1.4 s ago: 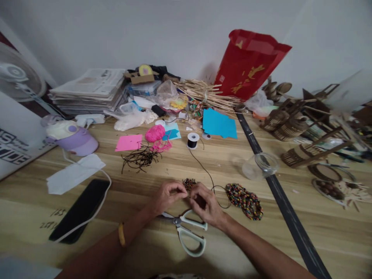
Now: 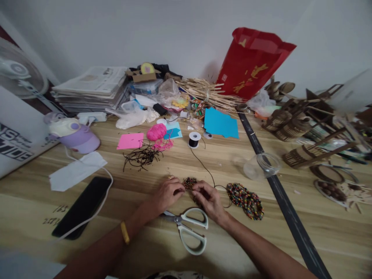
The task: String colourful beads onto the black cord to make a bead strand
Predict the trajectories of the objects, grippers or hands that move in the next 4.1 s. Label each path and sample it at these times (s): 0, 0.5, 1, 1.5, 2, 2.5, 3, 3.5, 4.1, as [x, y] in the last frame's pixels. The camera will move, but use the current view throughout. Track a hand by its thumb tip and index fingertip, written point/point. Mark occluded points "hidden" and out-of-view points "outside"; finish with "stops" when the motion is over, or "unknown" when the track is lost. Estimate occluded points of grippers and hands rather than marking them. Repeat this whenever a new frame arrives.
right hand: [194, 192]/[193, 192] [195, 189]/[194, 189] [192, 193]/[191, 196] stops

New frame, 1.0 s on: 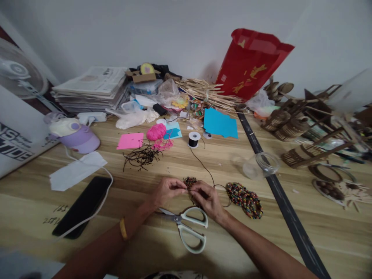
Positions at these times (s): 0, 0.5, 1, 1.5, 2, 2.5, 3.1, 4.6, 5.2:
left hand: [187, 192]/[186, 190] [187, 192]/[187, 190] [187, 192]/[187, 190] [187, 193]/[188, 191] [188, 194]/[187, 191] [187, 195]/[188, 192] [188, 195]/[186, 193] [184, 186]/[186, 188] [181, 187]/[185, 187]

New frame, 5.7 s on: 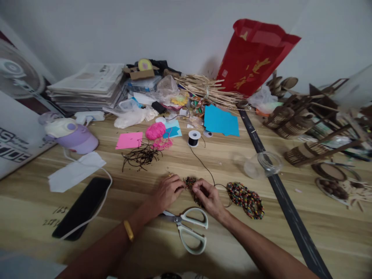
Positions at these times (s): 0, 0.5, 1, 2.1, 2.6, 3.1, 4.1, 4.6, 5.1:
left hand: [183, 188]/[185, 189] [183, 187]/[185, 188] [185, 190]/[185, 189] [186, 194]/[186, 192] [186, 196]/[188, 194] [187, 197]/[188, 195] [190, 194]/[189, 191] stops
right hand: [194, 189]/[194, 193] [194, 189]/[194, 193] [194, 191]/[194, 195] [191, 195]/[192, 200] [191, 196]/[191, 200] [189, 196]/[188, 196] [193, 192]/[192, 197] stops

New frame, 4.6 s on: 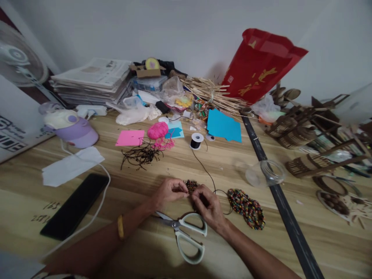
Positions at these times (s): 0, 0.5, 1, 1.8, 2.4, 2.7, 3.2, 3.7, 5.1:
right hand: [195, 196]/[194, 202] [194, 197]/[193, 202] [193, 197]/[193, 202] [191, 197]/[192, 199] [192, 198]/[191, 200] [191, 198]/[190, 201] [193, 197]/[192, 194] [191, 201]/[192, 195] [198, 190]/[197, 192]

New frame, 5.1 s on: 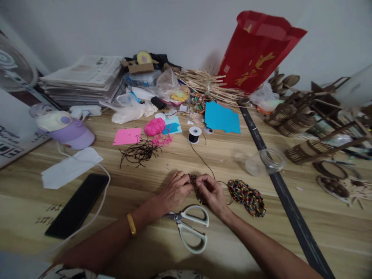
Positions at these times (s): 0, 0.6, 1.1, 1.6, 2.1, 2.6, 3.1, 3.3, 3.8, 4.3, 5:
right hand: [197, 183]/[197, 185] [194, 188]/[193, 191] [192, 190]/[193, 194] [192, 190]/[193, 195] [192, 190]/[193, 195] [192, 191]/[193, 196] [191, 191]/[192, 196] [192, 191]/[192, 195] [191, 192]/[191, 196] [189, 194]/[190, 192] [193, 189]/[194, 190]

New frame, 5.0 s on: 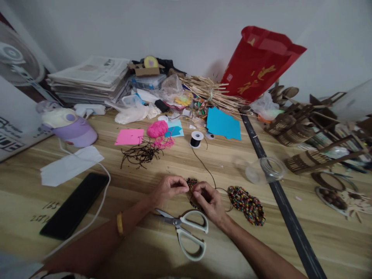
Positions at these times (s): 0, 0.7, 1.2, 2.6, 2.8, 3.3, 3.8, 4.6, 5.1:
left hand: [189, 190]/[188, 191] [189, 192]/[189, 193] [185, 184]/[187, 185] [182, 184]/[183, 186] [182, 184]/[183, 186] [181, 187]/[183, 188] [183, 187]/[184, 187] [184, 187]/[185, 189] [185, 191]/[187, 190]

